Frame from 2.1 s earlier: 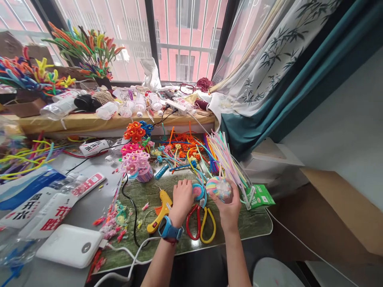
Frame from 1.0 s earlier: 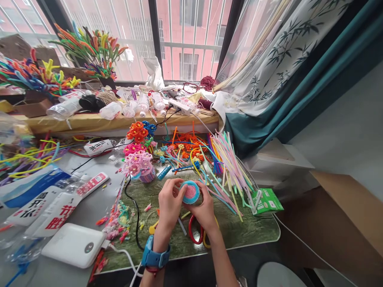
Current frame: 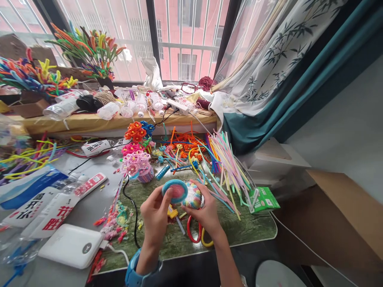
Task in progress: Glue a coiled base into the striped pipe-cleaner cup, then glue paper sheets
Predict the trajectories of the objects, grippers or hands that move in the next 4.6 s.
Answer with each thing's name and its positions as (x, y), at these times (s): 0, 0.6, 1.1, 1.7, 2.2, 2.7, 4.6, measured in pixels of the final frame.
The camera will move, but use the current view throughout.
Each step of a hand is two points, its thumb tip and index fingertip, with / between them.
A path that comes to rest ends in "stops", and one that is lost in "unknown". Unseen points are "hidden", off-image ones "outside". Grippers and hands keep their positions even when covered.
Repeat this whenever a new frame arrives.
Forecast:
striped pipe-cleaner cup: (191, 195) (194, 204) (199, 202) (194, 201) (198, 208) (202, 205) hidden
blue and pink coiled disc: (175, 191) (185, 197) (190, 196) (178, 195) (188, 200) (191, 200) (187, 202)
left hand: (175, 190)/(176, 188) (180, 186)/(183, 182) (184, 208)/(195, 202) (169, 195)/(168, 193) (181, 196)/(177, 192) (181, 198)/(180, 192) (179, 202)/(180, 214)
right hand: (183, 206)/(190, 182) (181, 211)/(188, 185) (185, 210)/(193, 184) (183, 212)/(190, 185) (183, 217)/(192, 186) (186, 216)/(195, 186) unknown

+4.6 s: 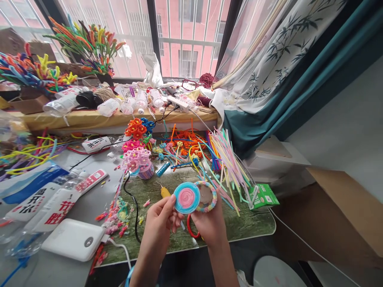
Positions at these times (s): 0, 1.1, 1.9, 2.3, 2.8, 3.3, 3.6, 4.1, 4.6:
blue and pink coiled disc: (187, 198) (195, 205) (187, 211) (183, 206) (183, 202) (189, 205) (191, 206) (189, 203) (188, 202)
left hand: (179, 197)/(180, 209) (187, 207)/(189, 220) (173, 210)/(178, 224) (168, 206)/(171, 221) (173, 207)/(174, 210) (173, 220)/(182, 217) (174, 218)/(177, 214) (179, 206)/(170, 190) (182, 207)/(177, 191)

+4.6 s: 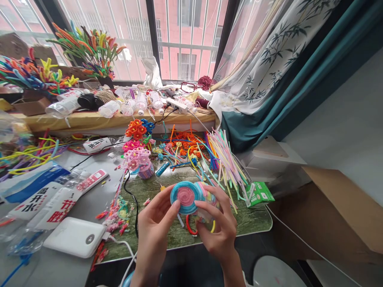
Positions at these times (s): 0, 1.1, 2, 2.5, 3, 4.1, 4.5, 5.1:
striped pipe-cleaner cup: (206, 200) (202, 205) (185, 186) stops
blue and pink coiled disc: (186, 197) (190, 199) (183, 180) stops
left hand: (181, 201)/(176, 187) (188, 220)/(190, 206) (183, 187)/(179, 172) (178, 190)/(178, 175) (177, 183)/(179, 182) (183, 183)/(182, 185) (174, 186)/(183, 181) (180, 186)/(183, 176)
right hand: (203, 214)/(196, 205) (185, 215)/(209, 180) (179, 188)/(188, 167) (185, 191)/(189, 174) (188, 182)/(186, 179) (193, 181)/(190, 177) (196, 182)/(192, 181) (184, 186)/(186, 175)

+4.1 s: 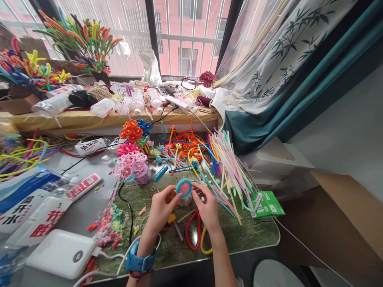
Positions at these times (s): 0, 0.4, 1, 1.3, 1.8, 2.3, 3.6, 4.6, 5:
striped pipe-cleaner cup: (185, 199) (185, 199) (185, 199) (186, 201) (187, 204) (188, 200) (177, 199) stops
blue and pink coiled disc: (184, 188) (184, 191) (185, 190) (187, 190) (187, 194) (187, 194) (174, 205) (176, 212) (178, 211)
left hand: (183, 193)/(182, 194) (172, 196)/(183, 190) (179, 195)/(182, 184) (180, 198)/(178, 185) (183, 201)/(183, 189) (186, 204)/(187, 186) (188, 209)/(187, 200) (187, 220)/(187, 216) (186, 217)/(188, 216)
right hand: (193, 190)/(191, 185) (197, 192)/(193, 190) (184, 196)/(186, 183) (190, 193)/(191, 180) (188, 202)/(189, 185) (185, 207)/(188, 187) (176, 179)/(170, 173) (188, 210)/(173, 181) (187, 193)/(176, 186)

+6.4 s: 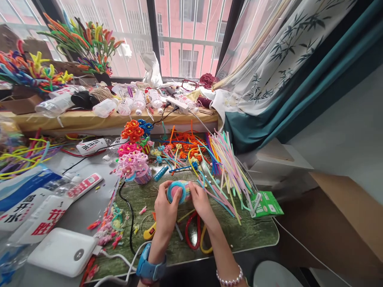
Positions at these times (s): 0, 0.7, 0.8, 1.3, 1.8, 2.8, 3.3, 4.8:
striped pipe-cleaner cup: (184, 191) (182, 199) stops
blue and pink coiled disc: (176, 192) (181, 193) (182, 193) (188, 188) (193, 190) (184, 197) (196, 194) (202, 194)
yellow hot glue gun: hidden (165, 210) (166, 209) (163, 208) (162, 213) (165, 213) hidden (169, 189)
left hand: (180, 188)/(173, 184) (160, 219)/(159, 207) (159, 221)/(158, 208) (154, 222)/(157, 209) (164, 228)/(161, 230) (163, 225)/(163, 240) unknown
right hand: (188, 183)/(182, 185) (176, 205)/(177, 183) (178, 199)/(177, 184) (189, 191)/(184, 184) (201, 191)/(191, 192) (196, 196)/(186, 194) (205, 195)/(195, 193) (211, 194)/(203, 193)

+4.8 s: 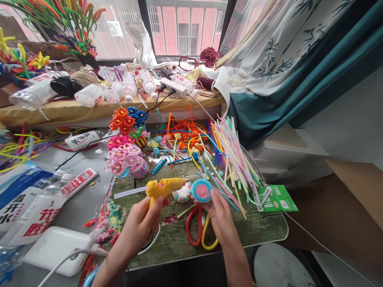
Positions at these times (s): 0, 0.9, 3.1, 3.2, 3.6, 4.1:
yellow hot glue gun: (163, 188) (150, 197) hidden (156, 205) (159, 207) (161, 212)
left hand: (165, 196)/(164, 210) (153, 210)/(158, 215) unknown
right hand: (212, 190)/(204, 188) (204, 196)/(199, 188) (192, 202)/(190, 182) stops

